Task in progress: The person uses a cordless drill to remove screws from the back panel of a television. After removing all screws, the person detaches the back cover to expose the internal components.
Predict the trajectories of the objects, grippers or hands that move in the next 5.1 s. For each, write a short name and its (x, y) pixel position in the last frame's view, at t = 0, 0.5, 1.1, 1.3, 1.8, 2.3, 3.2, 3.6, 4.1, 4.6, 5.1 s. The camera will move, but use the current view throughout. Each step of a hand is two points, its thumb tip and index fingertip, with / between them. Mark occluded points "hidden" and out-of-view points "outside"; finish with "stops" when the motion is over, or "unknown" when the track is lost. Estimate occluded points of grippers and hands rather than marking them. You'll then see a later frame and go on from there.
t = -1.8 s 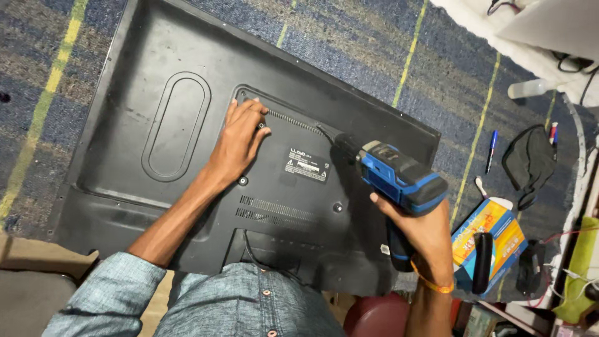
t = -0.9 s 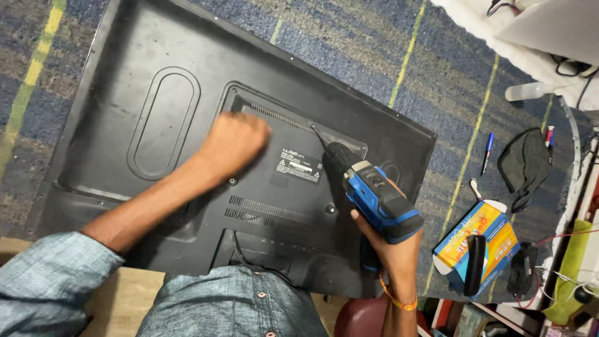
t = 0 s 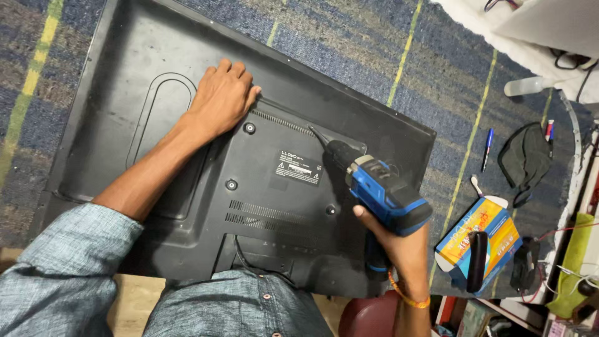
blue and black cordless drill: (384, 197) (398, 148) (400, 170) (393, 175) (392, 176) (366, 194) (401, 141) (407, 169) (354, 164) (333, 198) (403, 288)
left hand: (259, 90)/(245, 87) (258, 88)/(246, 88) (262, 92)/(249, 87) (283, 117)/(273, 105) (290, 112)/(278, 104) (289, 109)/(278, 101) (287, 108)/(280, 102) (293, 129)/(302, 109) (211, 100)/(212, 89) outside (320, 168)/(320, 135)
right hand: (357, 210)/(374, 191) (375, 177)/(382, 143) (384, 204)/(393, 151) (372, 200)/(389, 163) (368, 200)/(383, 170) (385, 198)/(345, 159) (386, 173)/(390, 144) (390, 202)/(399, 144) (332, 197)/(338, 157) (310, 229)/(329, 199) (374, 288)/(397, 277)

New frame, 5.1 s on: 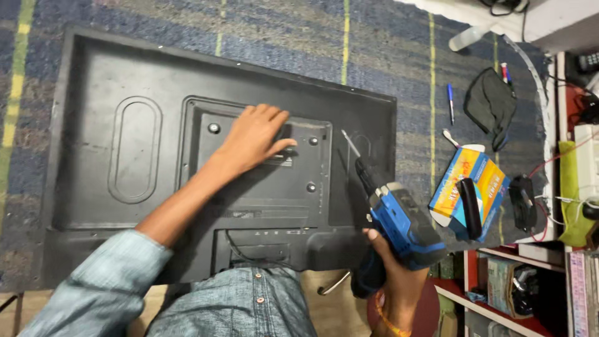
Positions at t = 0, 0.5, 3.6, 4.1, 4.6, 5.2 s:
blue and black cordless drill: (398, 227) (396, 229) (375, 299) (415, 308) (410, 271) (436, 305)
left hand: (293, 144)/(285, 115) (317, 143)/(300, 120) unknown
right hand: (372, 235)/(391, 220) (374, 239)/(390, 223) (390, 306)/(376, 258) (392, 315)/(401, 298) (398, 295)/(401, 252) (419, 329)/(427, 280)

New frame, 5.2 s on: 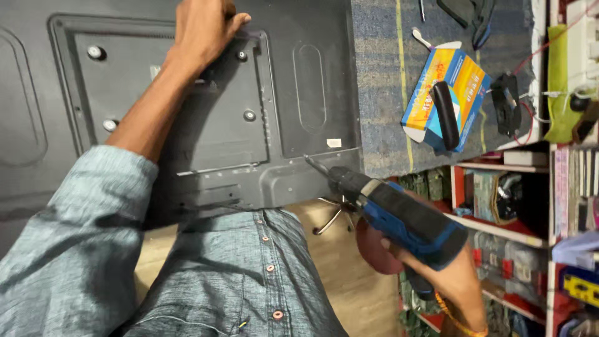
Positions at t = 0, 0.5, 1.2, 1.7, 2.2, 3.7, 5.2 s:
blue and black cordless drill: (407, 223) (431, 169) (382, 156) (371, 159) (366, 150) (440, 225) (449, 184)
left hand: (249, 22)/(231, 23) (283, 159)/(281, 142) (269, 159)/(268, 150) (128, 144)/(116, 142) outside (326, 201)/(324, 165) (327, 201)/(325, 166)
right hand: (389, 251)/(396, 198) (412, 183)/(438, 150) (393, 171)/(387, 134) (369, 171)/(380, 133) (361, 160)/(374, 124) (423, 240)/(435, 205) (442, 212)/(432, 174)

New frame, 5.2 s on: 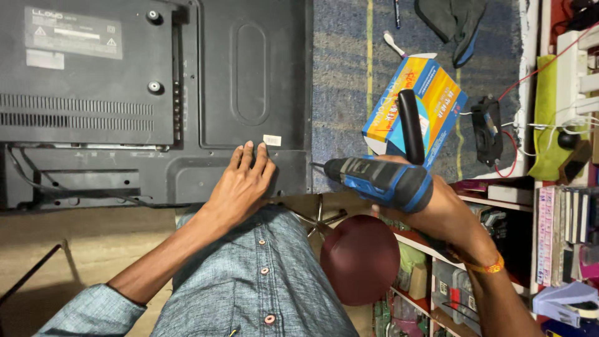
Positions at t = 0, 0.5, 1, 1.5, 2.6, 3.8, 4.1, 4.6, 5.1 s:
blue and black cordless drill: (386, 183) (421, 215) (408, 213) (398, 218) (304, 171) (291, 154) stops
black plastic TV back cover: (70, 92) (70, 92) (70, 92) (70, 92) (70, 92) (77, 104) (72, 111) (131, 222) (102, 295)
left hand: (269, 199)/(267, 160) (296, 198)/(293, 154) (310, 166)/(310, 161) (305, 168)/(304, 160) outside outside outside outside outside
right hand: (376, 215)/(368, 170) (396, 240)/(405, 188) (387, 235)/(396, 205) (375, 235)/(387, 221) (317, 157)/(326, 138) (211, 222)/(193, 167) (214, 231)/(189, 181) (212, 258)/(228, 235) (258, 249)/(265, 232)

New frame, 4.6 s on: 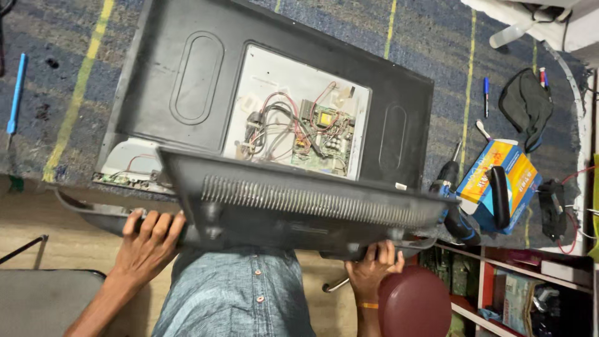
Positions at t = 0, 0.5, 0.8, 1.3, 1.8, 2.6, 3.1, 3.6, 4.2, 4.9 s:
black plastic TV back cover: (295, 217) (261, 270) (262, 273) (260, 288) (264, 295) (266, 297) (265, 297) (253, 302) (235, 172) (130, 98)
black power cord with plug: (271, 126) (271, 126) (271, 126) (271, 126) (271, 126) (271, 126) (271, 126) (271, 126) (245, 174) (214, 230)
left hand: (183, 242)/(182, 214) (183, 233)/(179, 220) (178, 231)/(178, 219) (174, 236)/(171, 224) (176, 244)/(172, 234) (169, 242)/(170, 233) (170, 244)/(170, 232) (171, 248)/(167, 239) (187, 264)/(154, 224) (179, 247)/(128, 216)
right hand: (347, 257)/(372, 240) (368, 260)/(380, 247) (344, 253)/(361, 240) (349, 255)/(367, 242) (351, 256)/(367, 243) unknown

